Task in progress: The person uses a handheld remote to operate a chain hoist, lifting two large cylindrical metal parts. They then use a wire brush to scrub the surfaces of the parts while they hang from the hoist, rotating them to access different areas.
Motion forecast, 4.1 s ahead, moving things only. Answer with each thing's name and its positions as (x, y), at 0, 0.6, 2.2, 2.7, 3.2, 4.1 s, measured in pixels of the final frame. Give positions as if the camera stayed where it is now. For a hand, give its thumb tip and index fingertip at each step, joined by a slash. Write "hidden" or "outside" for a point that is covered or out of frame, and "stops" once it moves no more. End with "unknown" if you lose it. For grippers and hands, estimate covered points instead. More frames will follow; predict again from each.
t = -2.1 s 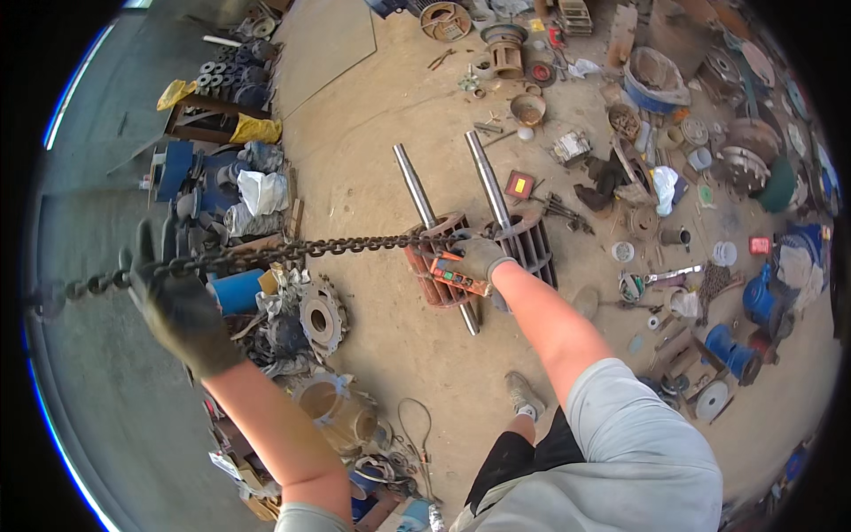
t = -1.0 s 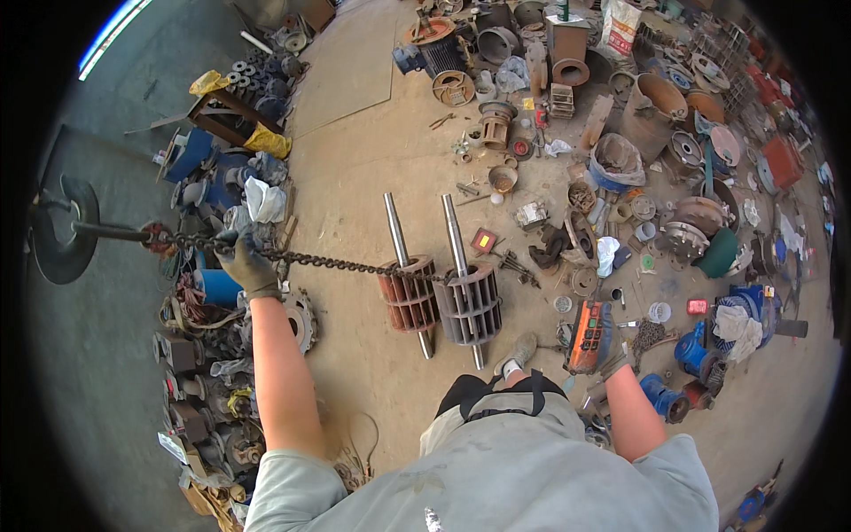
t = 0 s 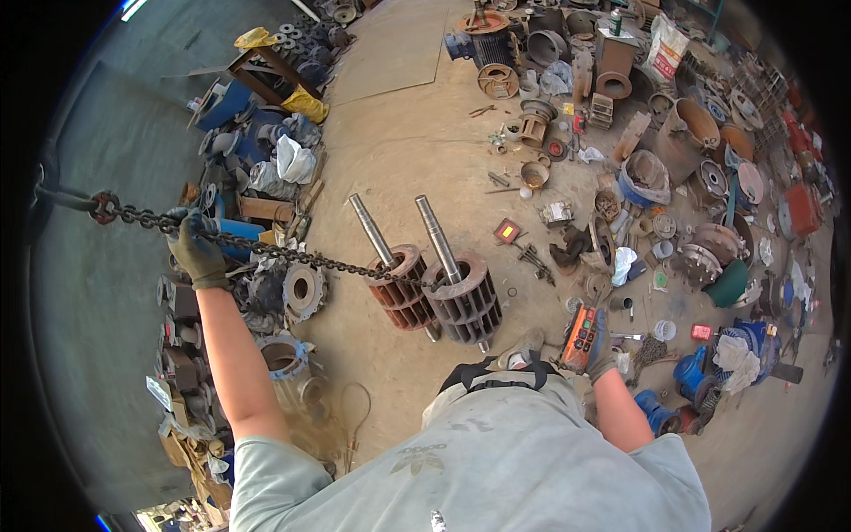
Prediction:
orange hoist remote control: (580, 336) (556, 342) (525, 349) (482, 441) (385, 496) (436, 522)
rusty red vaned rotor with shaft: (403, 287) (358, 327) hidden hidden hidden (334, 324)
dark gray vaned rotor with shaft: (463, 299) (411, 311) hidden hidden hidden (375, 277)
two-leg hoist chain with hooks: (253, 245) (204, 262) hidden hidden hidden (234, 361)
left hand: (189, 211)/(185, 213) (147, 213)/(144, 212) unknown
right hand: (604, 308)/(579, 311) (577, 314)/(556, 314) (550, 331)/(530, 321) (509, 441)/(496, 426) (399, 511)/(403, 497) (453, 529)/(458, 519)

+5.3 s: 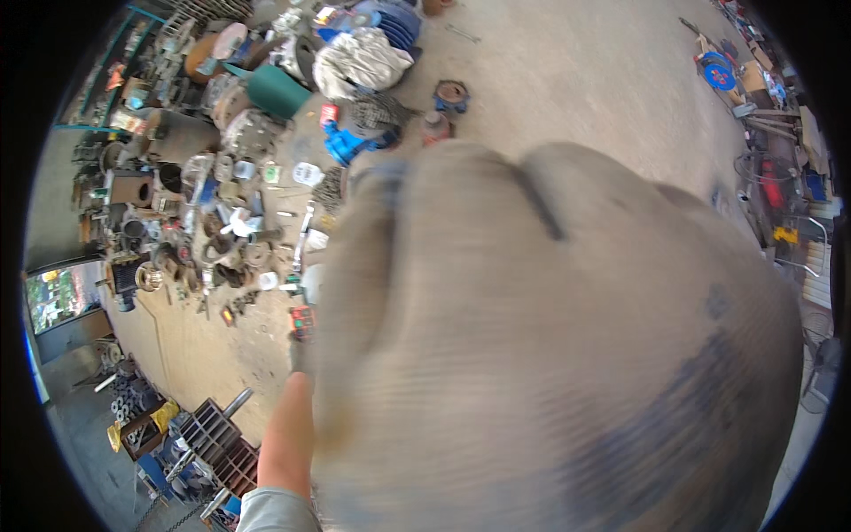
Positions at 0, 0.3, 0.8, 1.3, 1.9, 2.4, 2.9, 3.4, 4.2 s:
orange hoist remote control: (302, 321) (302, 285) (309, 282) (314, 284) (306, 292) stops
rusty metal chisel: (507, 202) (507, 202) (507, 202) (505, 210) (564, 335) (440, 394) (276, 442) (238, 472) (227, 482)
left hand: (323, 332)/(306, 325) (316, 302)/(301, 303) (310, 307)/(302, 306) (300, 313)/(292, 313) (343, 327)/(307, 334) (405, 511)/(413, 514) outside outside outside
right hand: (469, 154)/(465, 140) (534, 229)/(527, 220) (526, 265)/(538, 251) (506, 229)/(518, 227) (571, 340)/(578, 347) (536, 378)/(546, 382) (271, 419)/(278, 419) (251, 465)/(254, 463) (239, 475)/(243, 479)

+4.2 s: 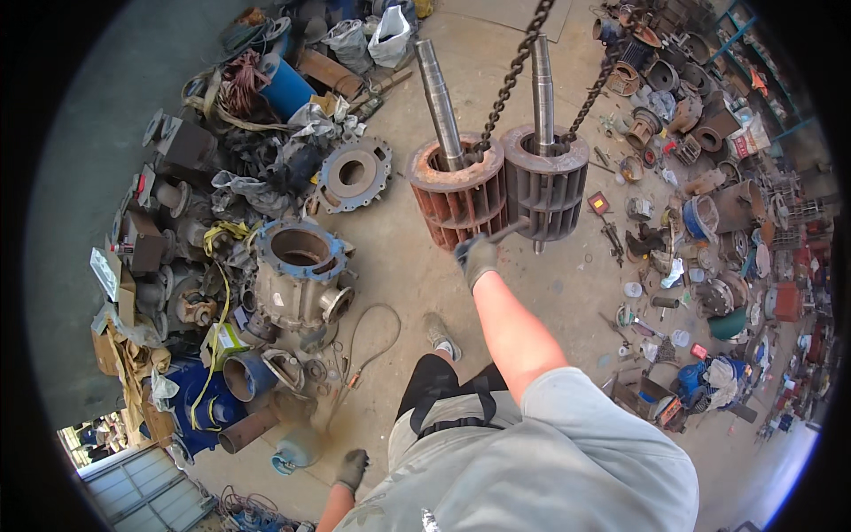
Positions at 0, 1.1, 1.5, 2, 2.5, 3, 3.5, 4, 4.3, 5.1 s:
rusty metal chisel: (499, 235) (483, 189) (479, 239) (534, 209) (537, 233) (546, 236) (524, 225) (504, 219) (520, 206) (549, 197)
left hand: (363, 451)/(367, 456) (340, 443)/(344, 445) (348, 448)/(351, 448) (339, 444)/(340, 446) (377, 306)/(368, 287) (495, 222)/(508, 188) (467, 205)/(488, 187) (458, 203)/(465, 183) (457, 190)/(456, 183) (474, 183)/(469, 168)
right hand: (476, 229)/(470, 235) (478, 195)/(475, 202) (476, 239)/(483, 246) (537, 203)/(537, 205) (536, 226)/(534, 226) (519, 242)/(524, 236) (502, 231)/(507, 224) (492, 214)/(495, 213) (517, 207)/(515, 208) (522, 197)/(523, 193)

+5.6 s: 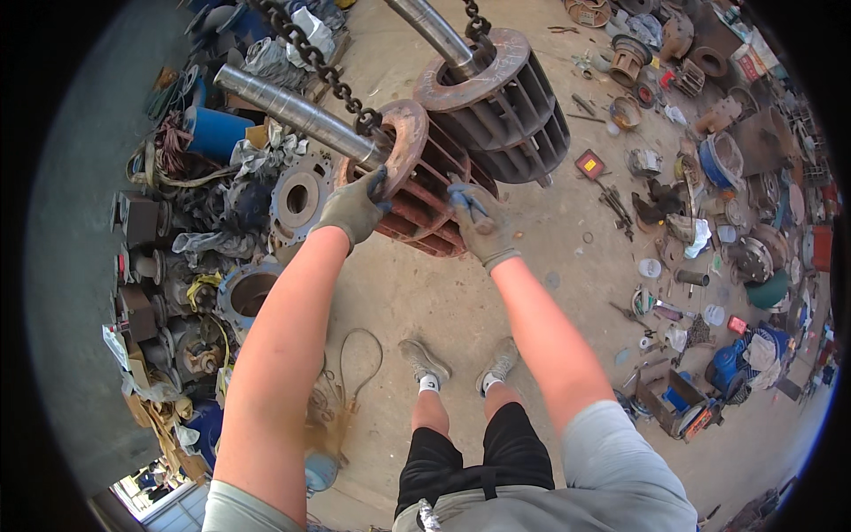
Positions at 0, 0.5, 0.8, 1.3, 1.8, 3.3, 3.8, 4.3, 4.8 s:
rusty metal chisel: (471, 206) (499, 214) (497, 224) (489, 244) (457, 239) (446, 219) (484, 251) (461, 194) (452, 186)
left hand: (384, 206)/(380, 168) (397, 212)/(392, 173) (396, 221)/(393, 182) (399, 232)/(381, 191) (381, 202)/(371, 187) (378, 159)/(367, 153) (379, 147)/(368, 147) (369, 126)/(357, 130) (366, 110)/(358, 106)
right hand: (460, 200)/(460, 194) (490, 200)/(484, 200) (489, 216)/(485, 214) (479, 241)/(476, 238) (444, 238)/(443, 235) (451, 241)/(441, 223) (476, 263)/(479, 258) (454, 204)/(452, 195) (440, 197)/(442, 185)

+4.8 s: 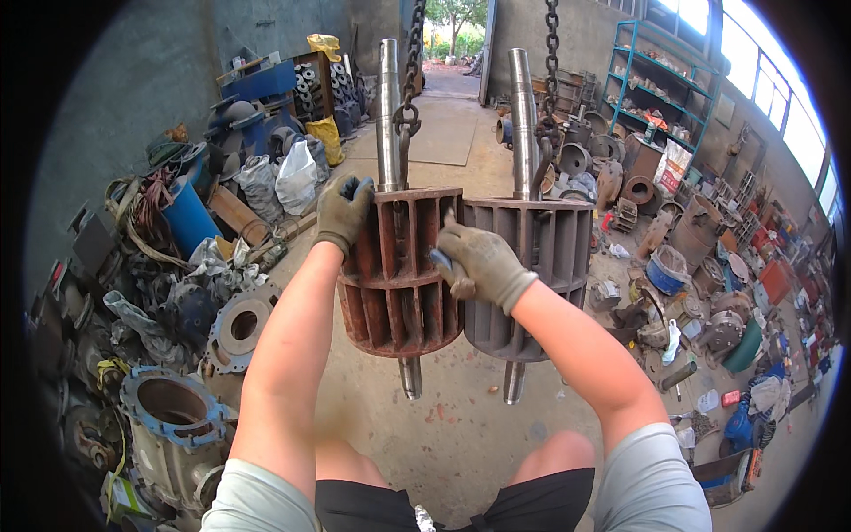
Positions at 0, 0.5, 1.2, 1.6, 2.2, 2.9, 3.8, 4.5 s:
rusty metal chisel: (456, 255) (463, 256) (508, 293) (489, 299) (466, 355) (452, 377) (438, 346) (474, 350)
right hand: (442, 269)/(444, 255) (447, 255)/(450, 247) (484, 269)/(477, 290) (465, 287)/(466, 297) (456, 362)/(450, 354) (449, 394)/(439, 385) (434, 362)/(426, 352) (481, 342)/(467, 325)

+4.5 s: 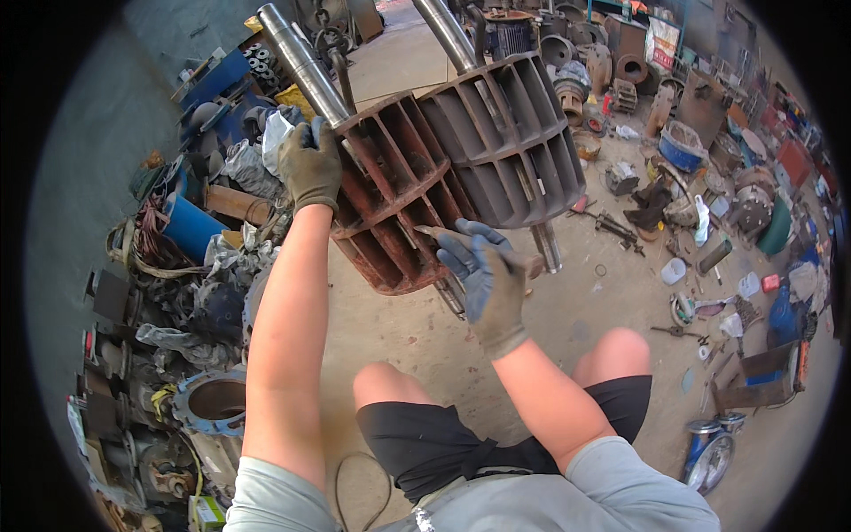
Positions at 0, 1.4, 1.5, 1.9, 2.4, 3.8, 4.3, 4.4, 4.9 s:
rusty metal chisel: (479, 249) (497, 247) (506, 258) (480, 294) (488, 281) (519, 259) (508, 291) (512, 294) (519, 355)
left hand: (325, 121)/(310, 127) (341, 141)/(333, 123) (345, 143)/(341, 127) (354, 143)/(343, 133) (359, 143)/(338, 136) (373, 144)/(348, 138) (382, 149)/(353, 142) (387, 150)/(356, 142) (396, 156)/(369, 148)
right hand: (483, 238)/(466, 223) (476, 246)/(468, 232) (483, 250)/(475, 237) (477, 290)/(465, 283) (473, 283)/(468, 275) (512, 266)/(509, 261) (501, 295)/(492, 277) (507, 302)/(496, 286) (521, 351)/(498, 340)

